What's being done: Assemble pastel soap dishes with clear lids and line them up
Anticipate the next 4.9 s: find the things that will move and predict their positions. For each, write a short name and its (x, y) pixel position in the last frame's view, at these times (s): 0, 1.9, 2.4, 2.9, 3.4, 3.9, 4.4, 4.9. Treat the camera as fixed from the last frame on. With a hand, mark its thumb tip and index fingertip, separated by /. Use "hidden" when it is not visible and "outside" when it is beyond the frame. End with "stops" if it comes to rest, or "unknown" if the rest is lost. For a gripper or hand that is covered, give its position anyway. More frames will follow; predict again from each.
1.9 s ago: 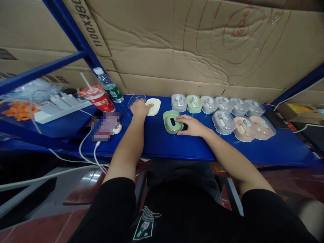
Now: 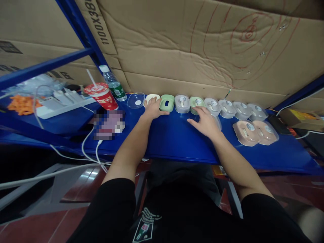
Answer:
clear plastic lid: (215, 122) (136, 99) stops
gray slotted soap tray: (215, 125) (184, 122) (183, 118) (186, 112) (188, 108) (150, 89) (153, 99) (152, 98)
left hand: (168, 113)/(161, 99) (133, 96)/(133, 97) (160, 92)/(155, 87) (182, 118)/(182, 105) (179, 112)/(180, 100) (142, 97)/(133, 88) (147, 94)/(144, 94) (154, 105)/(152, 105)
right hand: (188, 120)/(191, 108) (183, 131)/(182, 114) (183, 127)/(183, 111) (187, 120)/(186, 108) (194, 113)/(192, 105) (183, 126)/(183, 115) (187, 137)/(180, 126) (184, 132)/(185, 129)

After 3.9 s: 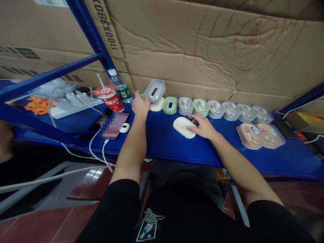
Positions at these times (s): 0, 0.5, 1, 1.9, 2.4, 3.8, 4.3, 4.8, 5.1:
green slotted soap tray: (170, 105) (170, 105) (170, 105) (170, 105) (170, 105) (171, 111) (165, 109) (158, 107) (158, 106)
cream soap dish base: (157, 106) (157, 106) (157, 106) (157, 106) (157, 102) (179, 121) (177, 119) (172, 111) (170, 105)
gray slotted soap tray: (154, 91) (157, 101) (156, 100) (171, 102) (170, 103) (171, 101) (168, 102) (156, 99) (156, 98)
cream soap dish base: (185, 127) (186, 123) (184, 122) (184, 123) (184, 123) (177, 131) (173, 128) (167, 118) (166, 113)
left hand: (147, 98)/(138, 90) (152, 96)/(149, 96) (158, 106)/(156, 107) (170, 107)/(169, 104) (156, 112)/(158, 110) (165, 104)/(164, 103) (161, 105)/(160, 102) (159, 99)/(157, 97) (158, 104)/(158, 99)
right hand: (186, 127)/(186, 117) (190, 138)/(183, 127) (188, 133)/(188, 131) (191, 133)/(185, 128) (191, 133)/(188, 131) (188, 128)/(182, 120) (179, 132)/(180, 119) (176, 121)/(177, 117) (174, 115)/(173, 112)

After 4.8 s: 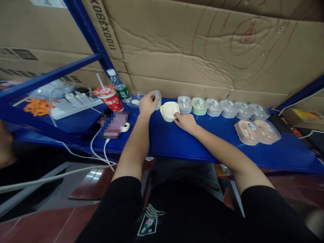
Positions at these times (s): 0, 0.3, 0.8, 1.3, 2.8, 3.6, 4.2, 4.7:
cream soap dish base: (171, 110) (169, 104) (170, 101) stops
cream soap dish base: (167, 116) (166, 111) (170, 109) stops
clear plastic lid: (185, 103) (185, 103) (183, 102) (183, 111) hidden (137, 97) stops
gray slotted soap tray: (185, 106) (185, 106) (183, 106) (183, 114) (184, 113) (188, 102) (192, 98) (185, 97)
cream soap dish base: hidden hidden hidden hidden hidden hidden (183, 111) (184, 120)
left hand: (158, 99)/(156, 96) (157, 103)/(157, 99) (159, 103)/(159, 98) (168, 111)/(171, 107) unknown
right hand: (175, 119)/(176, 116) (173, 114)/(172, 111) (181, 115)/(181, 103) (180, 119)/(179, 110) (179, 122)/(178, 112) (184, 111)/(182, 107) (195, 103)/(192, 101) (182, 113)/(180, 109)

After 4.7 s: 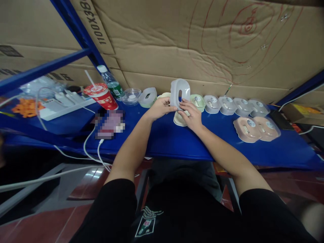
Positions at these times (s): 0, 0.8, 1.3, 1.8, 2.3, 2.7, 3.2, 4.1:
gray slotted soap tray: (180, 94) (148, 91) (148, 92) (147, 90) (148, 91) (152, 94) stops
cream soap dish base: (181, 119) (180, 115) (179, 106) (166, 98) stops
clear plastic lid: (198, 101) (198, 101) (198, 101) (198, 101) (194, 100) (192, 105) (184, 100) (131, 94)
green slotted soap tray: (198, 104) (198, 104) (198, 104) (198, 104) (193, 103) (192, 109) stops
left hand: (177, 108)/(175, 106) (152, 102)/(140, 92) (154, 101)/(143, 96) (151, 102)/(148, 93) (155, 101)/(149, 92) (175, 105)/(173, 96) (170, 97)/(169, 92) (126, 88)/(127, 86)
right hand: (178, 111)/(176, 107) (177, 126)/(177, 118) (174, 115)/(177, 116) (164, 107)/(165, 105) (188, 108)/(191, 97) (191, 112)/(190, 105) (198, 102)/(193, 94) (189, 117)/(191, 106)

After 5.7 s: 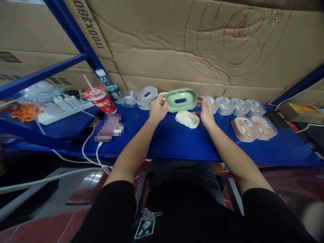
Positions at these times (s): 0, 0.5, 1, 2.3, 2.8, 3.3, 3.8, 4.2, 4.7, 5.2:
green slotted soap tray: (181, 101) (165, 96) (147, 91) stops
cream soap dish base: (187, 119) (186, 119) (185, 120) (163, 97) stops
clear plastic lid: (212, 103) (212, 103) (212, 103) (198, 105) (199, 95) (145, 74) (135, 87) (127, 96) stops
gray slotted soap tray: (213, 107) (213, 107) (213, 107) (197, 108) (196, 108) (196, 108) (196, 107) (198, 97) (173, 91) (147, 88)
right hand: (201, 99)/(194, 97) (188, 119)/(188, 113) (190, 129)/(187, 117) (196, 111)/(200, 103) (199, 101)/(201, 96) (198, 103)/(198, 95) (192, 113)/(197, 103) (196, 103)/(198, 102) (202, 98)/(199, 95) (189, 117)/(193, 108)

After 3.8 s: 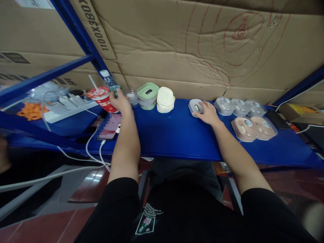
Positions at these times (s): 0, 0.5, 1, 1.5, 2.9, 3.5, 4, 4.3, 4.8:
clear plastic lid: (138, 87) (130, 96) (130, 96) (130, 96) (130, 96) (130, 96) (130, 96) (130, 96) hidden
gray slotted soap tray: (197, 107) (198, 98) (174, 91) (149, 88) stops
cream soap dish base: hidden (196, 110) (196, 110) (195, 109) (188, 101) (166, 97) stops
clear plastic lid: (225, 105) (225, 105) (225, 105) (225, 105) (225, 105) (225, 105) (209, 106) (192, 112) (132, 77)
gray slotted soap tray: (224, 108) (224, 108) (224, 108) (224, 108) (224, 108) (224, 108) (208, 109) (191, 117) (183, 120)
right hand: (193, 113)/(198, 103) (197, 103)/(198, 102) (202, 98)/(200, 95) (190, 118)/(194, 108) (188, 111)/(187, 110) (184, 102)/(185, 95) (202, 110)/(208, 104) (191, 118)/(192, 107) (186, 125)/(185, 109)

